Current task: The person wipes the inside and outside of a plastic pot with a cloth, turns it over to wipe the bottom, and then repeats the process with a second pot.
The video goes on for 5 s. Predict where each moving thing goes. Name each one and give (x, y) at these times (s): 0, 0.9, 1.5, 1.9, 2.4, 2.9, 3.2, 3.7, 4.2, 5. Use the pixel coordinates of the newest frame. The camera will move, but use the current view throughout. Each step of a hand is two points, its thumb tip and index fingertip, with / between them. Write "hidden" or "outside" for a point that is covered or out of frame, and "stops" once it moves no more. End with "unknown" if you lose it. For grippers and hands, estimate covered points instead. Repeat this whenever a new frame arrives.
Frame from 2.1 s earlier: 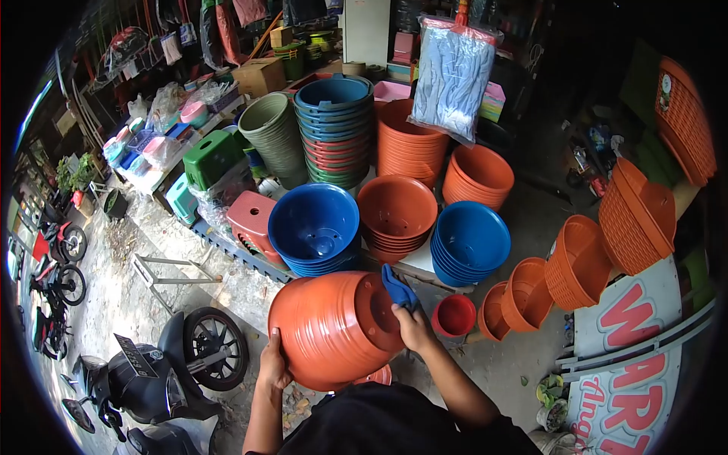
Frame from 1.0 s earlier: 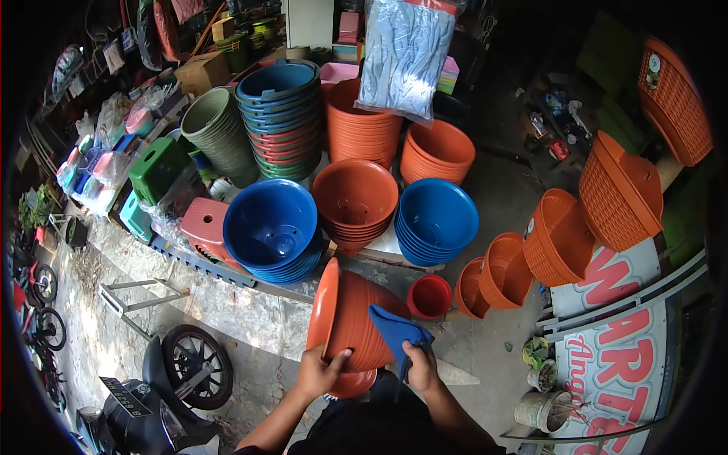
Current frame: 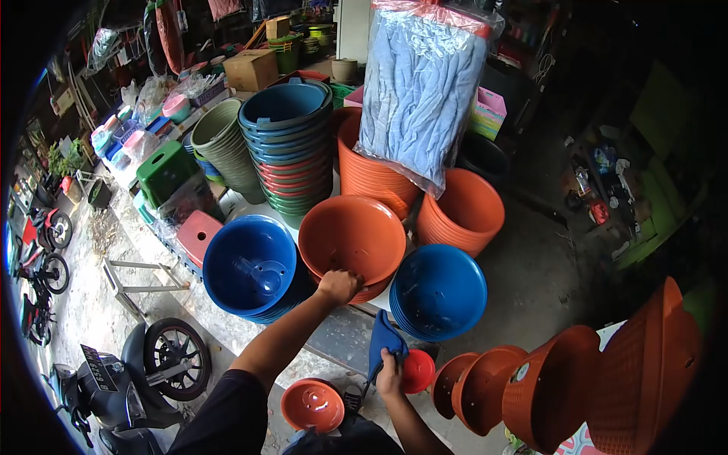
blue cloth: (384, 344) (370, 377) (315, 407) (337, 402) (339, 406) (341, 405) (334, 404) (312, 407) (291, 392) (269, 373)
orange plastic pot: (351, 241) (329, 258) stops
orange plastic pot: (313, 406) (313, 406) (313, 406) (312, 405) (313, 407) (314, 407) (309, 410) (284, 421) (279, 400) (268, 381)
left hand: (360, 289)/(356, 283) (338, 350)/(335, 339) (253, 434)/(254, 434) (273, 412)/(271, 410) (285, 411)/(282, 410) (285, 412)/(283, 408) (283, 413)/(280, 410) (253, 438)/(258, 429) (241, 444)/(224, 424) (226, 427)/(210, 405)
right hand: (381, 352)/(382, 345) (377, 379)/(375, 375) (318, 411)/(318, 403) (338, 405)/(341, 397) (339, 402)/(346, 396) (340, 400)/(346, 395) (336, 400)/(341, 394) (315, 409)/(319, 396) (291, 390)/(292, 386) (273, 401)/(258, 383)

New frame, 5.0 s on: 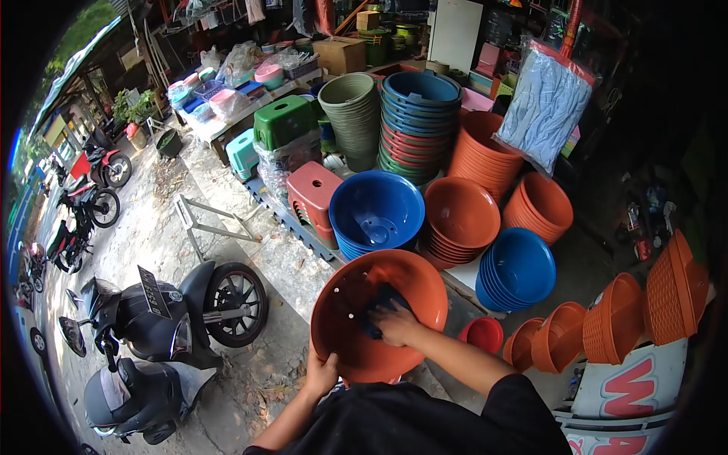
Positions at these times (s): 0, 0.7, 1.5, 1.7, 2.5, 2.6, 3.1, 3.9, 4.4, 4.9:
blue cloth: (383, 307) (381, 316) (369, 335) (403, 317) (375, 351) (361, 347) (441, 308) (385, 347) (383, 333) (391, 343)
orange plastic pot: (378, 316) (391, 312) (392, 316) (391, 333) (395, 324) (396, 326) (365, 315) (353, 296) (354, 281) (353, 303)
left hand: (334, 355)/(323, 329) (345, 350)/(332, 319) (350, 355)/(343, 335) (341, 359)/(331, 326) (348, 352)/(338, 316) (351, 352)/(339, 318) (331, 351)/(321, 328) (308, 339)/(300, 309) (311, 317)/(286, 297) (314, 348)/(318, 343)
right hand: (380, 336)/(368, 317) (366, 336)/(370, 317) (349, 344)/(361, 345) (401, 341)/(395, 320) (353, 358)/(353, 353) (358, 344)/(345, 346) (453, 320)/(434, 308) (387, 358)/(376, 341) (381, 342)/(378, 332) (391, 352)/(383, 342)

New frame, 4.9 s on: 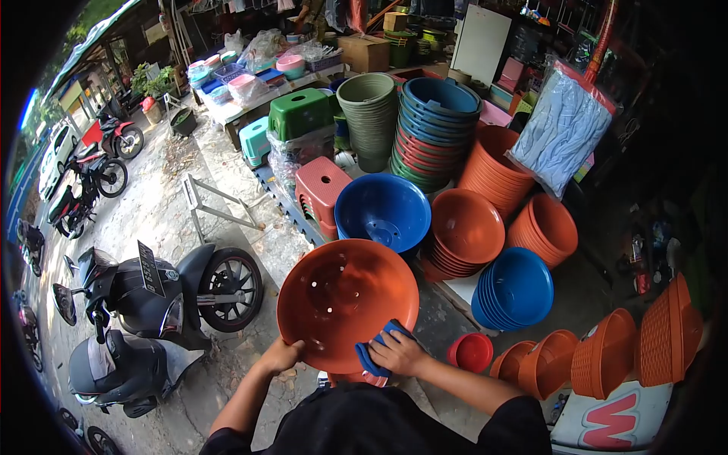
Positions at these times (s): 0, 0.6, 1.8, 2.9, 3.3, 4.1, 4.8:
blue cloth: (380, 349) (366, 344) (358, 295) (318, 281) (273, 335) (377, 291) (292, 335)
orange plastic pot: (347, 305) (338, 290) (297, 318) (313, 339) (293, 301) (312, 332) (303, 320)
left hand: (303, 344)/(307, 339) (325, 353)/(327, 349) (297, 362)/(297, 350) (273, 350)/(281, 353) (225, 299)/(266, 302) (238, 314)/(268, 316) (253, 298)/(284, 310)
right hand: (378, 358)/(372, 348) (365, 352)/(362, 343) (351, 326)/(354, 296) (308, 297)/(320, 273) (259, 371)/(249, 329) (382, 299)/(365, 295) (276, 366)/(267, 326)

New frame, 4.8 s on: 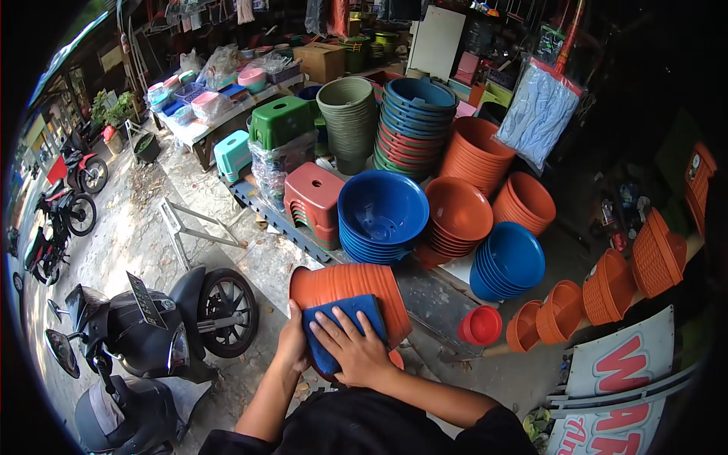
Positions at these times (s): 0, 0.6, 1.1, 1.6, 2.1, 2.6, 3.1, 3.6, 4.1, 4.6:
blue cloth: (344, 330) (418, 269) (353, 333) (409, 293) (434, 335) (510, 295) (512, 255) (496, 281) (496, 279) (470, 318)
orange plastic pot: (350, 313) (356, 319) (342, 316) (353, 331) (372, 322) (473, 251) (482, 188) (459, 208) stops
left hand: (292, 302)/(324, 310) (283, 316)/(304, 316) (285, 319)/(302, 314) (294, 332)/(309, 326) (341, 333)/(343, 334) (486, 296)/(473, 291) (487, 225)/(487, 224) (465, 247)/(456, 240) (461, 238)/(457, 238) (458, 277)/(460, 263)
right hand: (330, 369)/(317, 327) (424, 280)/(406, 281) (351, 379)/(326, 341) (403, 305)/(407, 278) (446, 331)/(427, 328) (514, 299)/(501, 290) (521, 252)/(508, 252) (500, 278)/(489, 283) (504, 274)/(493, 280) (478, 313)/(473, 314)

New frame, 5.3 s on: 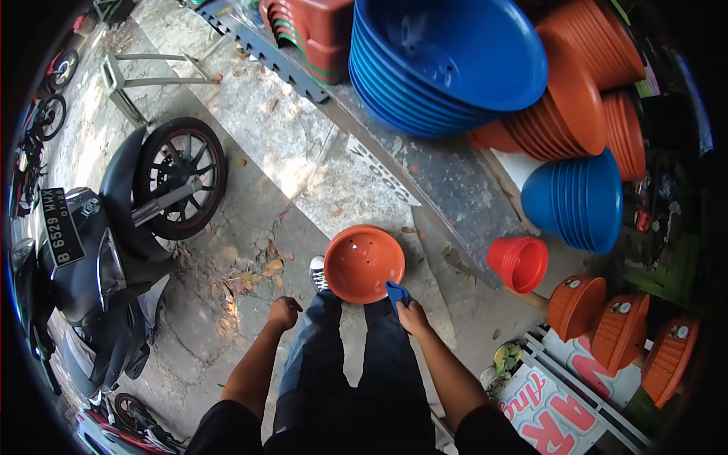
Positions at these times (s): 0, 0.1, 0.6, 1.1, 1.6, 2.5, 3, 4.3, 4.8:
blue cloth: (397, 293) (396, 285) (390, 250) (391, 251) (394, 250) (434, 303) (324, 275) (307, 293) (484, 292)
orange plastic pot: (364, 264) (364, 264) (362, 265) (362, 266) (365, 269) (382, 287) (384, 261) (423, 247) (473, 260)
left hand: (292, 309)/(297, 308) (297, 302)/(304, 303) (321, 264)/(322, 270) (324, 260)/(322, 270) (329, 269)/(322, 264) (330, 361)/(338, 345) (336, 407)/(318, 386) (347, 424)/(289, 381) (368, 371)/(361, 334)
right hand: (397, 301)/(401, 303) (396, 292)/(399, 292) (389, 251)/(399, 240) (392, 246)/(398, 241) (395, 242)/(398, 237) (442, 309)/(437, 289) (257, 302)/(281, 229) (283, 287)/(272, 252) (538, 274)/(470, 218)

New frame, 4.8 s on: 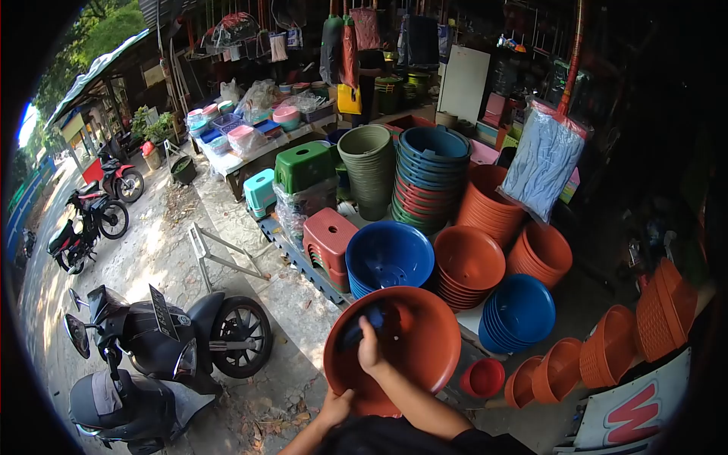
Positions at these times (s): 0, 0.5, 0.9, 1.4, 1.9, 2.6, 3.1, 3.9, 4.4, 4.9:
blue cloth: (359, 326) (383, 340) (370, 312) (341, 371) (425, 322) (381, 388) (371, 396) (380, 390) (405, 374) (383, 299)
orange plastic pot: (392, 349) (368, 350) (360, 344) (371, 345) (359, 353) (362, 343) (361, 343) (347, 349) (356, 375) (335, 359)
left hand: (349, 392)/(347, 375) (325, 383)/(316, 348) (323, 372)/(321, 342) (330, 368)/(327, 355) (329, 387)/(324, 371) (324, 377)/(320, 357) (347, 391)/(336, 375) (356, 420)/(349, 385) (321, 413)/(331, 407) (315, 406)/(326, 399)
right hand: (366, 319)/(355, 314) (389, 354)/(383, 331) (379, 326)/(365, 303) (332, 374)/(326, 381) (431, 334)/(423, 317) (383, 402)/(374, 386) (371, 403)/(368, 394) (383, 399)/(377, 392) (414, 379)/(399, 378) (396, 318)/(379, 290)

